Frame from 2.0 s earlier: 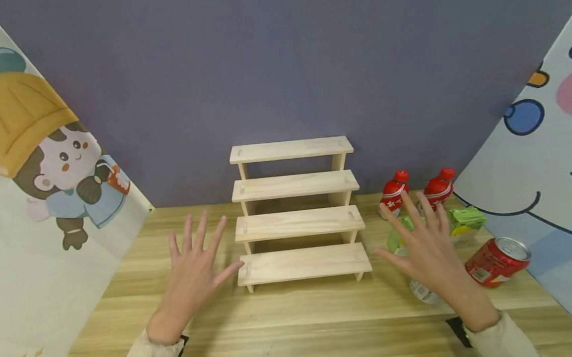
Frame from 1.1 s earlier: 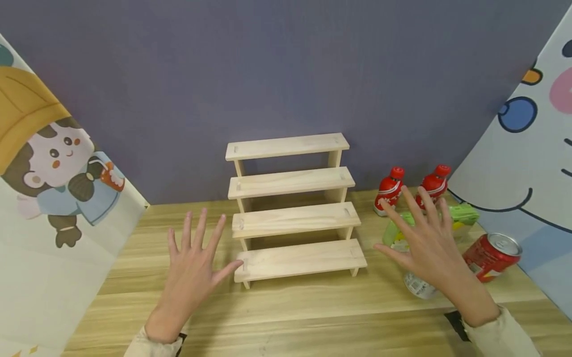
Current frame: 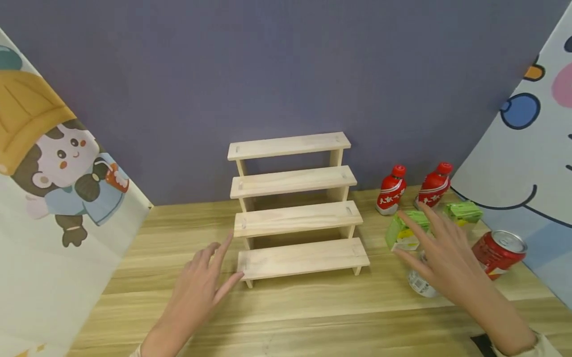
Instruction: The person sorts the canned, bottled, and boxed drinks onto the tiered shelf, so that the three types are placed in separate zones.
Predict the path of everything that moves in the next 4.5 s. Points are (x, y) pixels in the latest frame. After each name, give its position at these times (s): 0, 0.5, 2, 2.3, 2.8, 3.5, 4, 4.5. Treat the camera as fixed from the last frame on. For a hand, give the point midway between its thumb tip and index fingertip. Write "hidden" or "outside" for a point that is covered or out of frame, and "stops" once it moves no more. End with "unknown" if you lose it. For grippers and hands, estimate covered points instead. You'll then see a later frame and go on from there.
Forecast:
silver soda can: (423, 283) (423, 283) (410, 265) (390, 248) (345, 218) (300, 187) (283, 161) (264, 133)
left hand: (240, 256) (242, 266) stops
right hand: (404, 236) (441, 263) (430, 265) (415, 250) (373, 222) (317, 173) (289, 145) (267, 114)

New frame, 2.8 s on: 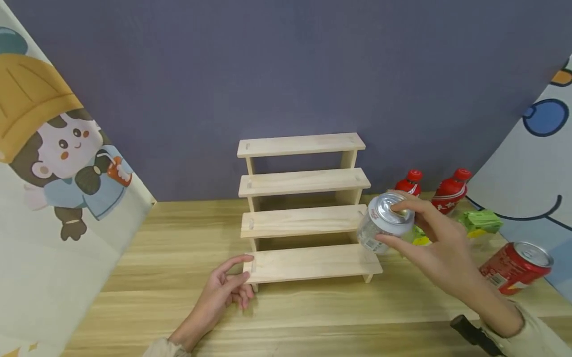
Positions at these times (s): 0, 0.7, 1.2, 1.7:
silver soda can: (384, 222) (331, 184) (307, 156) (284, 126)
right hand: (393, 228) (336, 172) (306, 142) (284, 108)

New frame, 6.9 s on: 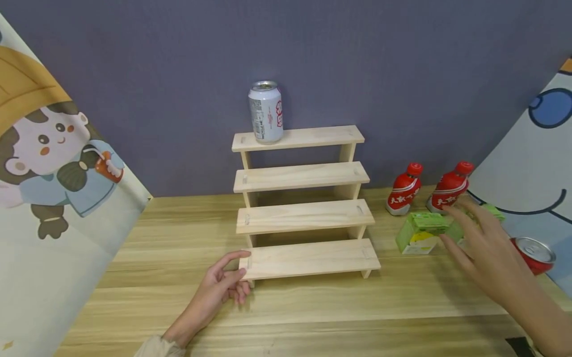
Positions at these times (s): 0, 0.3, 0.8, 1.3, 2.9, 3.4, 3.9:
red soda can: (534, 255) (534, 255) (534, 255) (534, 255) (504, 263) (508, 264) (503, 260)
right hand: (448, 224) (470, 230) (511, 228) (532, 241) (527, 254) stops

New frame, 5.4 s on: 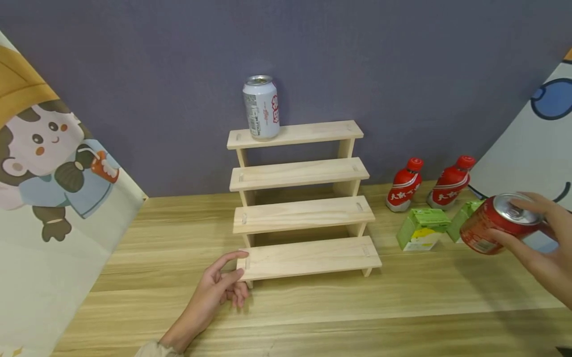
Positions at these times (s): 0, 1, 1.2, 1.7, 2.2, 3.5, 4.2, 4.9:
red soda can: (498, 223) (465, 185) (453, 175) (420, 149) (384, 124) (337, 104) stops
right hand: (507, 210) (471, 179) (457, 169) (422, 141) (385, 115) (335, 84) (333, 82) (340, 81)

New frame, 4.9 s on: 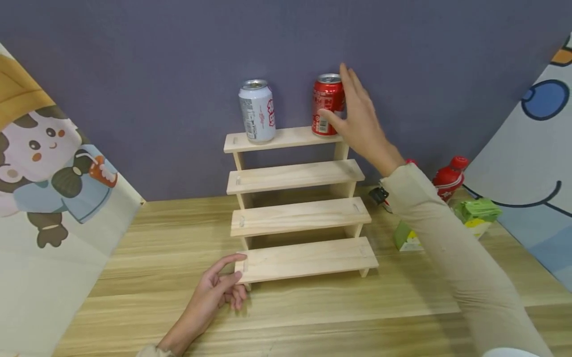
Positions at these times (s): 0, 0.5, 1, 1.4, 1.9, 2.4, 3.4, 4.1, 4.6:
right hand: (334, 85) (342, 96) (362, 125) (383, 151) (404, 177) (417, 192) (417, 220) stops

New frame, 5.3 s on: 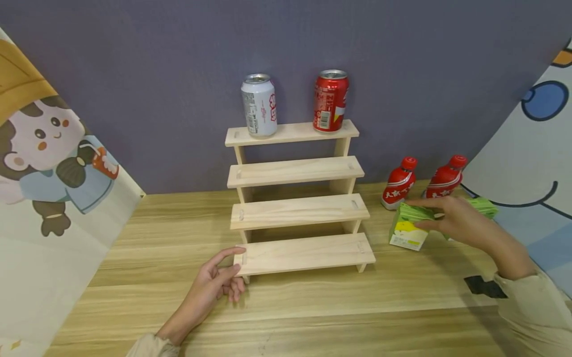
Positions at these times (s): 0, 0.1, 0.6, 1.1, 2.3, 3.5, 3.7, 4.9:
green and yellow juice carton: (411, 226) (411, 225) (403, 223) (399, 220) (376, 197) (309, 167) (301, 164) (255, 154)
right hand: (416, 217) (416, 217) (409, 215) (408, 214) (390, 194) (314, 157) (302, 153) (254, 138)

